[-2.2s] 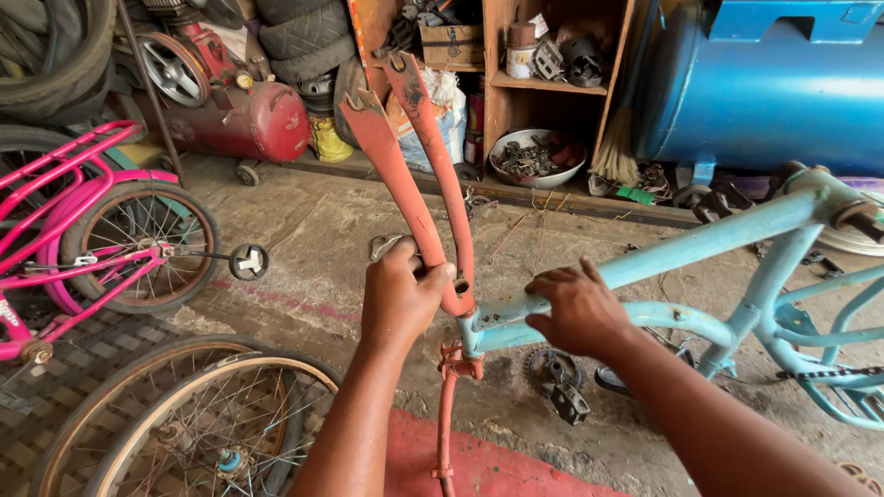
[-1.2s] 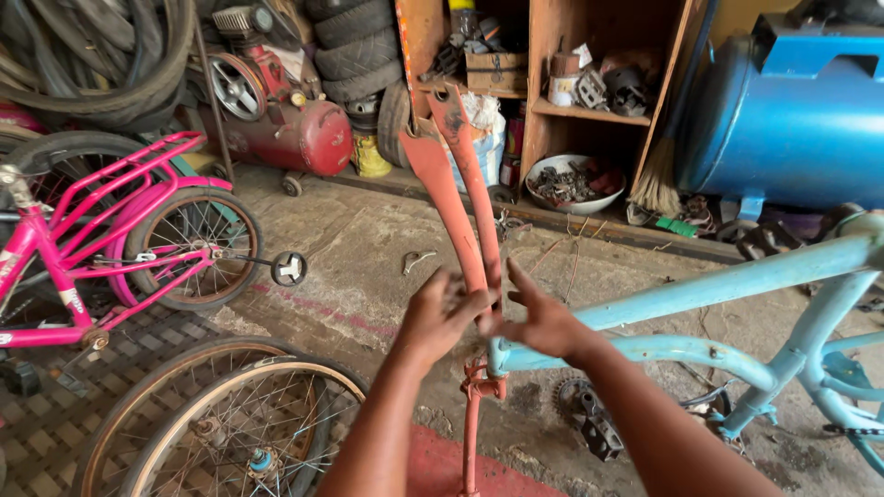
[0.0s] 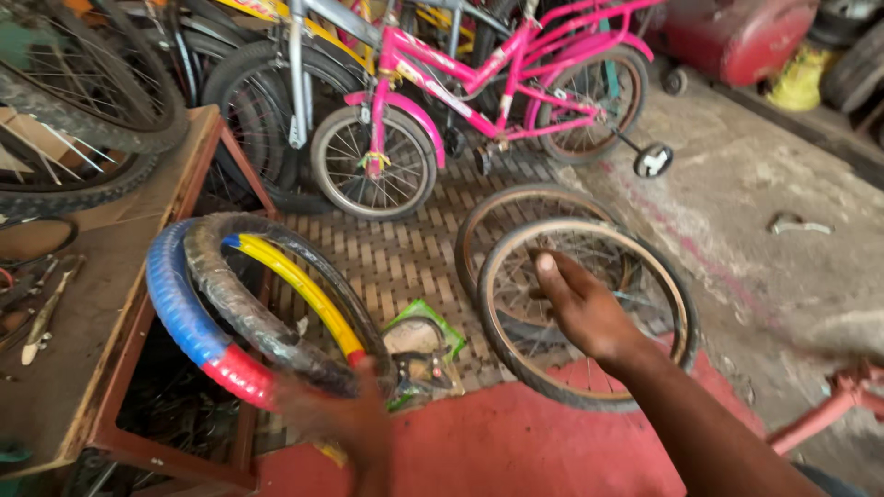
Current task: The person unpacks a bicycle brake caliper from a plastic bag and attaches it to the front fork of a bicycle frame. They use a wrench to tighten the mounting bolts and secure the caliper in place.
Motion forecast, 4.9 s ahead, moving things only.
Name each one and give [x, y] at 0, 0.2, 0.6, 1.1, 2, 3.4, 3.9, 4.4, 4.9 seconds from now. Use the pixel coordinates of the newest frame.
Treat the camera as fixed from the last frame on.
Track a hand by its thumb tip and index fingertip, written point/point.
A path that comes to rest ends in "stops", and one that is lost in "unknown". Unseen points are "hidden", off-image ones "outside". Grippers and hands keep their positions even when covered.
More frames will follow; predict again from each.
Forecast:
pair of tires in colorful wrapping: [269, 311] [267, 310] [260, 292] [258, 292] hidden hidden hidden hidden hidden
clear and yellow plastic bag: hidden [333, 426] [333, 426] [354, 394] outside outside outside outside outside
left hand: [370, 357]/[282, 369] [321, 336]/[210, 326] [283, 282]/[219, 262] [376, 407]/[353, 383] outside outside outside outside outside
right hand: [542, 256]/[533, 245] [523, 270]/[518, 257] [539, 260]/[538, 259] [556, 299]/[556, 288] outside outside unknown

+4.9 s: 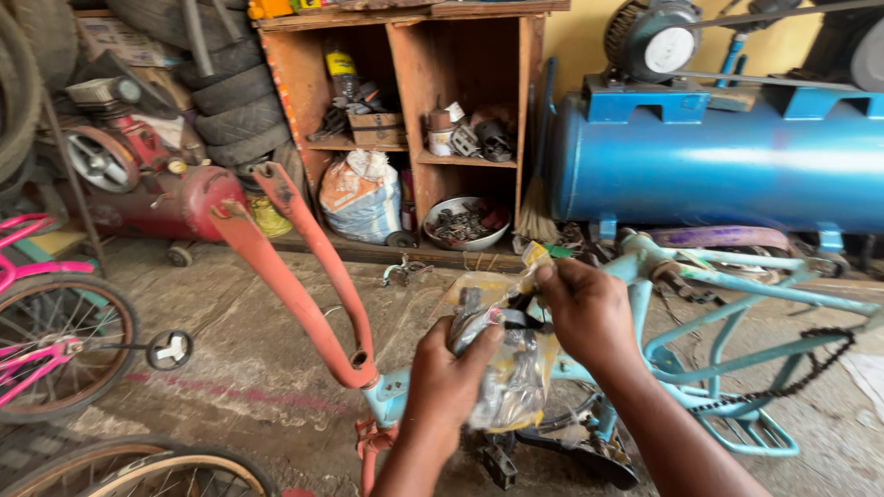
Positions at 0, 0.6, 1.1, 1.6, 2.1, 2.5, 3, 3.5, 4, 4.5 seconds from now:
clear and yellow plastic bag: [506, 345] [501, 358] [529, 403] [480, 346] [469, 339] [495, 360] [553, 402] [495, 341] [501, 300] [525, 303]
black brake caliper: [492, 329] [501, 358] [533, 382] [470, 339] [462, 360] [480, 360] [529, 378] [481, 347] [490, 334] [482, 334]
black brake caliper: [514, 384] [494, 400] [522, 439] [479, 390] [486, 388] [506, 398] [553, 422] [512, 383] [519, 361] [512, 368]
left hand: [500, 330]/[487, 328] [489, 360]/[490, 340] [521, 394]/[524, 376] [459, 332]/[448, 304] [463, 326]/[454, 304] [500, 351]/[460, 317] [542, 383]/[513, 353] [501, 351]/[458, 325] [449, 310]/[473, 311] [476, 338]/[483, 314]
right hand: [543, 272]/[541, 285] [523, 305]/[525, 288] [508, 306]/[512, 332] [518, 294]/[510, 317] [482, 309]/[465, 325] [490, 311]/[501, 325] [522, 320]/[521, 333] [504, 320]/[504, 324] [527, 288]/[508, 303] [561, 280]/[553, 285]

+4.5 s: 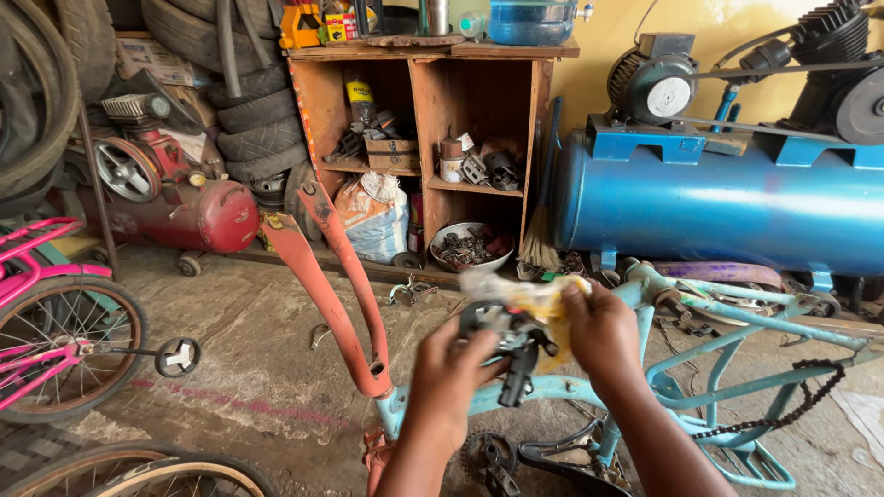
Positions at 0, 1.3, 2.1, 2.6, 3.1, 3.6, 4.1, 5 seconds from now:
clear and yellow plastic bag: [532, 306] [576, 319] [550, 305] [591, 356] [612, 221] [601, 341] stops
black brake caliper: [495, 331] [473, 336] [449, 325] [427, 317] [419, 305] [456, 326] [435, 362] [454, 350]
black brake caliper: [521, 362] [501, 354] [467, 360] [464, 297] [441, 346] [473, 384] [556, 419] [439, 460]
left hand: [490, 333]/[495, 315] [474, 352]/[470, 329] [424, 335]/[433, 313] [380, 323]/[405, 301] [389, 316]/[404, 301] [447, 330]/[470, 333] [431, 337]/[437, 328] [467, 348]/[470, 344]
right hand: [563, 288]/[556, 294] [624, 260]/[617, 270] [564, 299]/[577, 258] [611, 322]/[599, 319] [545, 288]/[577, 240] [476, 361]/[479, 333] [555, 383]/[545, 376] [518, 335]/[510, 361]

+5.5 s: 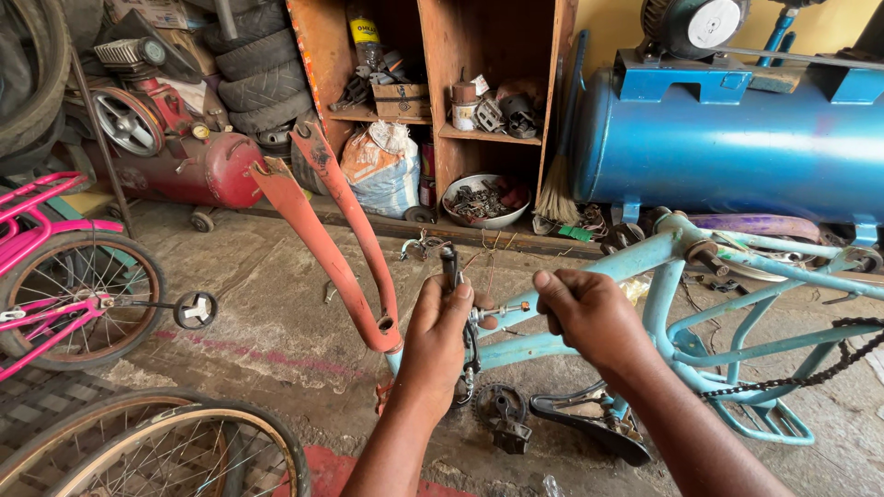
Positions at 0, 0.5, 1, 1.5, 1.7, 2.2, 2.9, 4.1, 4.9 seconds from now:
black brake caliper: [461, 306] [464, 310] [449, 292] [465, 288] [473, 294] [457, 269] [486, 307] [681, 380] [456, 291]
small metal wrench: hidden hidden hidden hidden hidden hidden hidden outside [586, 263]
left hand: [467, 287]/[474, 287] [460, 282]/[471, 285] [465, 287]/[462, 277] [491, 299]/[472, 276] [501, 301]/[486, 283] [469, 317]/[459, 243] [532, 313]/[504, 299] [737, 400]/[699, 379] [498, 320]/[470, 280]
right hand: [535, 276]/[542, 317] [515, 288]/[523, 317] [510, 314]/[505, 301] [539, 321]/[535, 296] [553, 319]/[553, 297] [513, 331]/[509, 322] [680, 231]/[650, 234] outside [586, 245]/[613, 185]

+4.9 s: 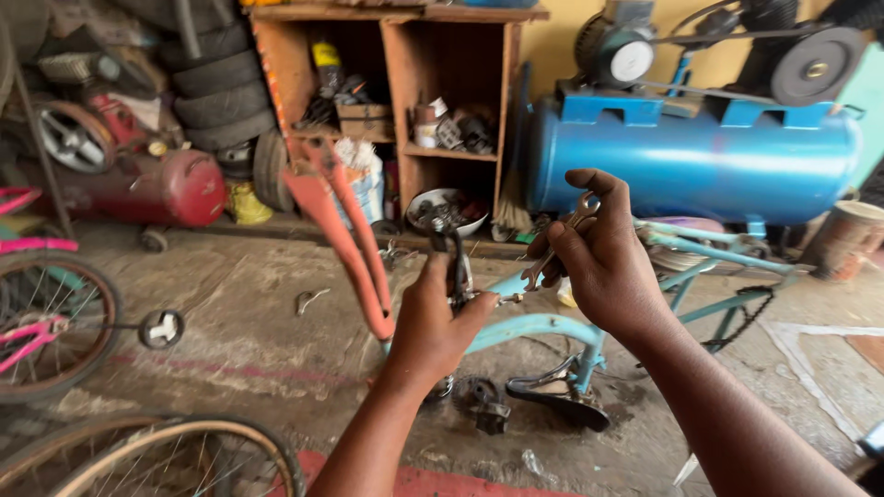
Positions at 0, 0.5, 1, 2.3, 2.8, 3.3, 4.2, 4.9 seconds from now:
black brake caliper: [456, 273] [452, 280] [452, 276] [382, 283] [422, 289] [386, 275] [392, 270] [424, 285]
small metal wrench: [559, 242] [529, 274] [537, 270] [476, 300] [487, 286] [477, 298] [487, 298] [546, 258]
left hand: [492, 294]/[466, 264] [484, 307]/[459, 271] [485, 294]/[457, 268] [413, 269]/[401, 277] [448, 277]/[441, 281] [418, 266]/[394, 263] [420, 266]/[395, 255] [456, 285]/[432, 292]
right hand: [560, 227]/[576, 182] [533, 257]/[543, 217] [536, 257]/[548, 218] [485, 320]/[465, 318] [503, 276]/[490, 264] [473, 335]/[464, 320] [506, 319]/[471, 314] [528, 260]/[518, 267]

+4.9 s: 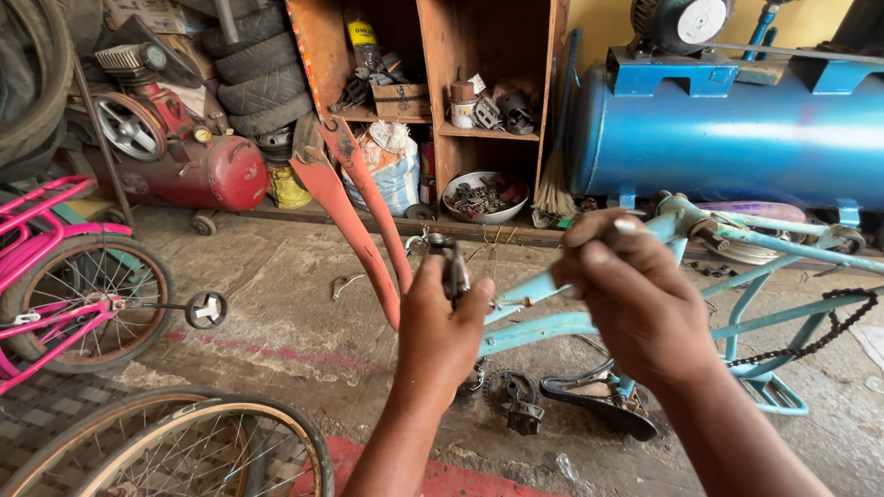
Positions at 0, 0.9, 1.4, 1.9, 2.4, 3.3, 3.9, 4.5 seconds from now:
black brake caliper: [454, 280] [443, 268] [440, 268] [433, 271] [461, 267] [460, 265] [475, 263] [454, 257]
small metal wrench: [594, 255] [571, 278] [568, 280] [581, 273] [584, 265] [601, 261] [584, 274] [591, 272]
left hand: [489, 281]/[463, 288] [481, 274]/[458, 268] [477, 273]/[457, 269] [470, 270]/[448, 272] [495, 284]/[471, 275] [498, 283]/[475, 277] [509, 286]/[491, 280] [495, 275]/[477, 269]
right hand: [573, 257]/[560, 265] [525, 285]/[528, 318] [525, 274]/[525, 317] [530, 290]/[518, 284] [538, 273]/[541, 289] [562, 259]/[542, 267] [537, 285]/[542, 306] [533, 278]/[541, 304]

